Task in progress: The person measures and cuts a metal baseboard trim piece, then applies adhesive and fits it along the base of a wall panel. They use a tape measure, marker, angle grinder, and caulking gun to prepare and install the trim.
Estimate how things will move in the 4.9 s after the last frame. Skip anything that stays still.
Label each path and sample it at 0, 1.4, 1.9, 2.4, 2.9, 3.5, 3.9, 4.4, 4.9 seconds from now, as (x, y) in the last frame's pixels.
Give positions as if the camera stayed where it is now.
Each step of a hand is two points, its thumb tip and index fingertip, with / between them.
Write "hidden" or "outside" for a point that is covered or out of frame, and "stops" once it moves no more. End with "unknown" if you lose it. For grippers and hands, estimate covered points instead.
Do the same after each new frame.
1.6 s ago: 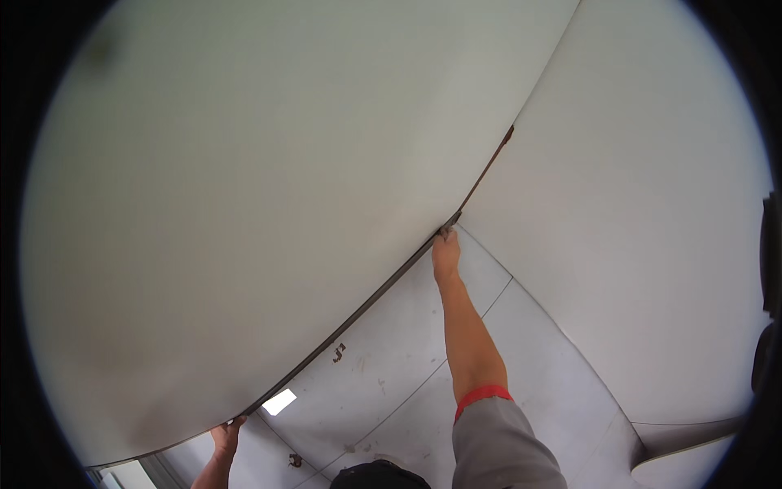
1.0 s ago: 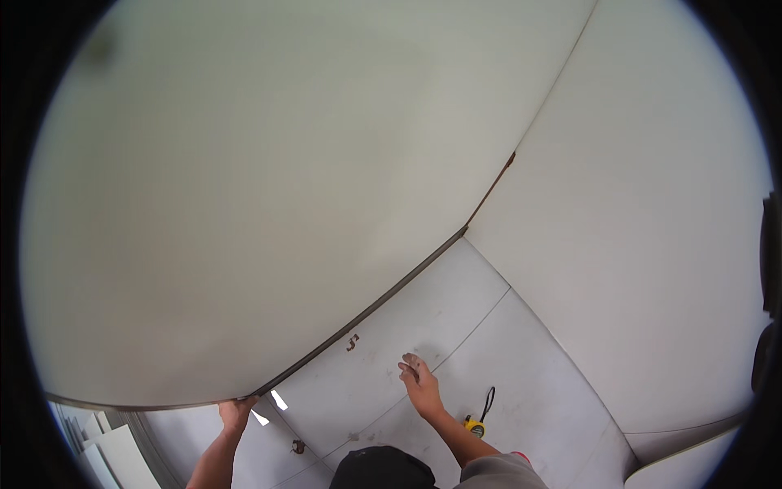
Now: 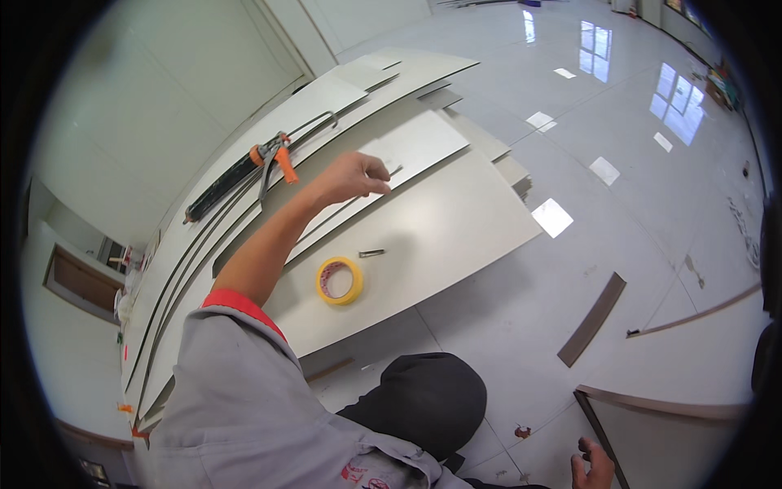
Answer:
yellow tape measure: hidden outside outside outside outside outside hidden hidden (715, 150)
left hand: (385, 189)/(384, 183) (441, 226)/(446, 198) (436, 226)/(448, 205) (423, 285)/(440, 272) (398, 487)/(415, 478) (283, 421)/(298, 384) (342, 162)/(364, 133) (563, 15)/(560, 17) (644, 35)/(648, 38)
right hand: (579, 456)/(584, 439) outside outside outside outside outside (750, 230)/(748, 245) unknown

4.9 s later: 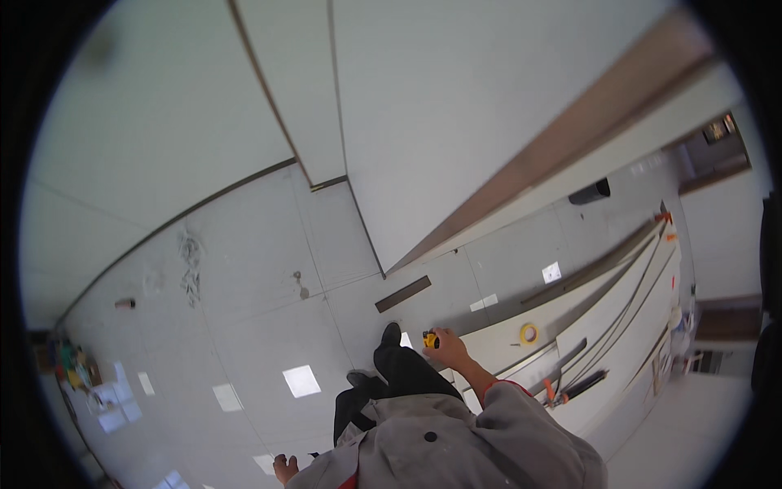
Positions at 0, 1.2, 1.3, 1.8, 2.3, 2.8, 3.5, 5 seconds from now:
yellow tape measure: (431, 340) (487, 367) stops
small dark trim corner piece: (514, 348) (514, 348) (514, 348) (520, 355) (462, 239) (415, 233) (417, 241) (421, 253)
left hand: (292, 457)/(282, 456) (321, 302)/(318, 294) (328, 297)/(322, 289) (336, 268)/(335, 267) (352, 267)/(351, 262) (372, 270)/(368, 266) stops
right hand: (423, 350)/(432, 331) (477, 372)/(489, 367) (478, 370)/(491, 363) (517, 353)/(521, 358) (463, 244)/(463, 239) (418, 239)/(416, 232) (422, 247)/(416, 239) (425, 257)/(419, 251)

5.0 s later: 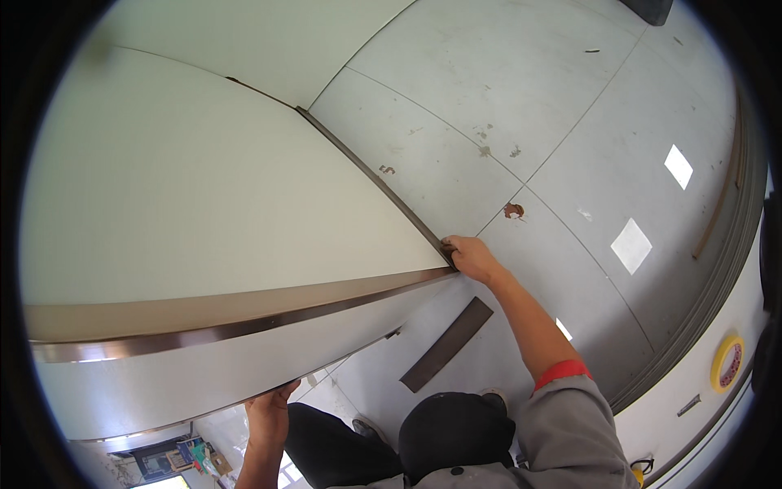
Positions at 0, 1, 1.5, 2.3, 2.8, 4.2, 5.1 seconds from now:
small dark trim corner piece: (447, 247) hidden hidden hidden hidden hidden (486, 323)
small utility knife blade: (689, 405) (689, 405) (689, 405) (689, 405) (689, 405) (689, 405) (483, 318)
left hand: (271, 379)/(271, 370) (273, 380)/(272, 366) (260, 377)/(272, 364) (258, 382)/(265, 366) (271, 383)/(269, 360) (353, 401)/(364, 389) (472, 338)/(478, 325)
right hand: (458, 252)/(444, 244) (412, 210)/(400, 197) (400, 200)/(390, 191) (431, 227)/(414, 220) (457, 257)/(438, 247) (713, 382)/(717, 383) (493, 323)/(484, 317)

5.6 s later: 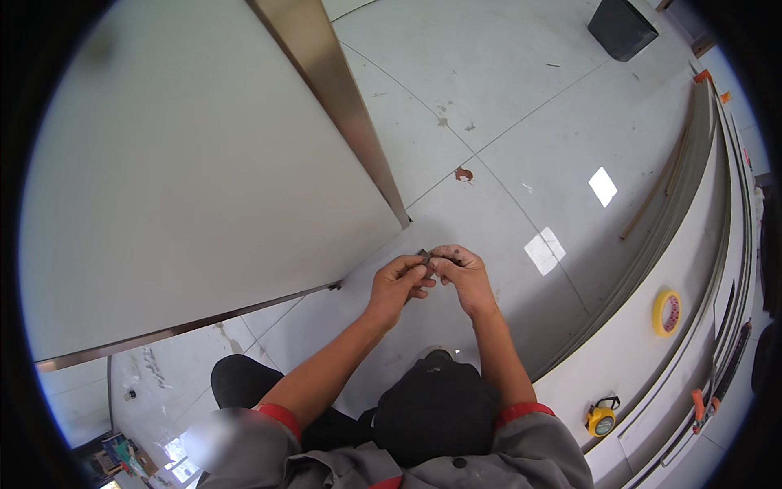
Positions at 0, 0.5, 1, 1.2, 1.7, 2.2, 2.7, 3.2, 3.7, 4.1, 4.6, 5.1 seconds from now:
small dark trim corner piece: (435, 257) (445, 250) (426, 250) (422, 245) (420, 243) (421, 232) (416, 235) stops
small utility knife blade: (423, 257) (427, 253) (418, 249) hidden hidden hidden hidden hidden hidden hidden hidden (410, 229)
left hand: (421, 267)/(426, 263) (419, 263)/(421, 259) (419, 245)/(418, 248) (414, 241)/(413, 244) (413, 244)/(410, 248) (400, 273)/(391, 271) (399, 273)/(391, 272) (401, 272)/(392, 271) (403, 271)/(394, 269) (404, 270)/(394, 268) (401, 271)/(392, 271) (407, 235)/(407, 241)
right hand: (436, 261)/(431, 254) (439, 254)/(438, 250) (426, 257)/(426, 247) (420, 252)/(422, 243) (419, 245)/(422, 239) (417, 230)/(421, 228) (414, 233)/(419, 230) stops

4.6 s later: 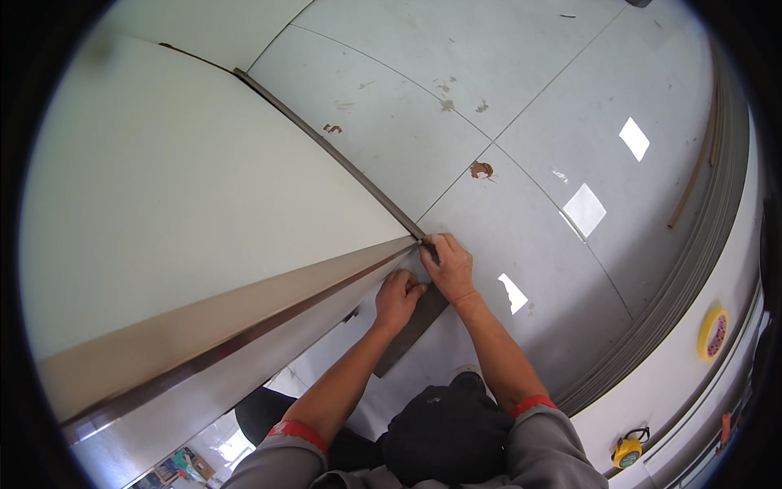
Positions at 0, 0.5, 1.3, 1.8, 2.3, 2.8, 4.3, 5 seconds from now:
small dark trim corner piece: (429, 248) (428, 250) (431, 242) (427, 249) (452, 251) (454, 248) (430, 246) (424, 239)
small utility knife blade: hidden (418, 252) (421, 249) (416, 256) (432, 241) (435, 250) hidden hidden
left hand: (422, 287)/(412, 287) (421, 252)/(422, 257) (421, 256)/(417, 260) (423, 255)/(421, 255) (429, 249)/(429, 244) (432, 253)/(437, 254) (407, 297)/(396, 294) (407, 297)/(397, 295)
right hand: (425, 249)/(429, 241) (424, 251)/(427, 242) (431, 251)/(432, 235) (430, 251)/(431, 243) (442, 255)/(443, 249) (443, 256)/(439, 249) (422, 248)/(424, 237) (428, 246)/(425, 237)

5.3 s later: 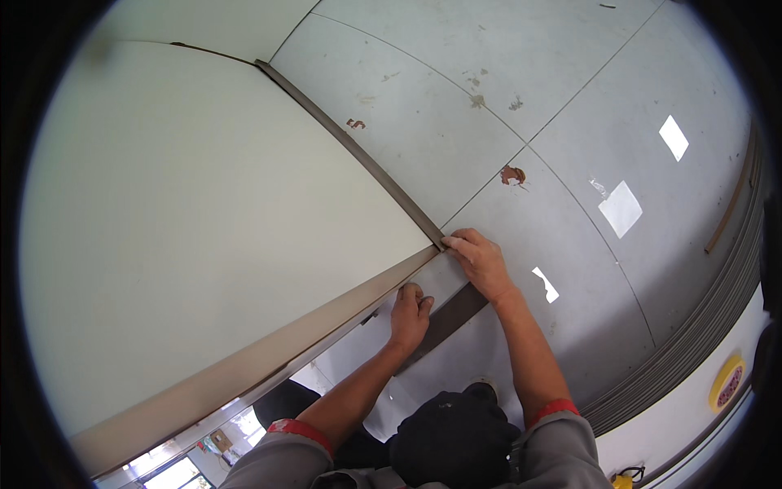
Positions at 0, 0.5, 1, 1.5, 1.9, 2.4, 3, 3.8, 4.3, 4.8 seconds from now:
yellow tape measure: (622, 483) (622, 483) (622, 483) (622, 483) (622, 483) (619, 488) (589, 488) (372, 391) (323, 398) (320, 390)
small dark trim corner piece: (447, 242) (460, 248) (468, 248) hidden hidden hidden hidden hidden hidden hidden
left hand: (430, 300)/(419, 297) (430, 299)/(420, 296) (432, 298)/(422, 293) (432, 297)/(428, 286) (422, 384)/(429, 370) (386, 394)/(391, 373) (436, 422)/(454, 376) (398, 397)/(399, 362) (342, 380)/(350, 360) (339, 366)/(342, 369)
right hand: (452, 252)/(449, 241) (452, 251)/(456, 241) (460, 252)/(462, 240) (494, 273)/(501, 261) (729, 368)/(740, 366) (618, 478)/(645, 468) (602, 474)/(626, 452) (375, 393)/(376, 381) (389, 376)/(391, 361) (469, 255)/(470, 240)

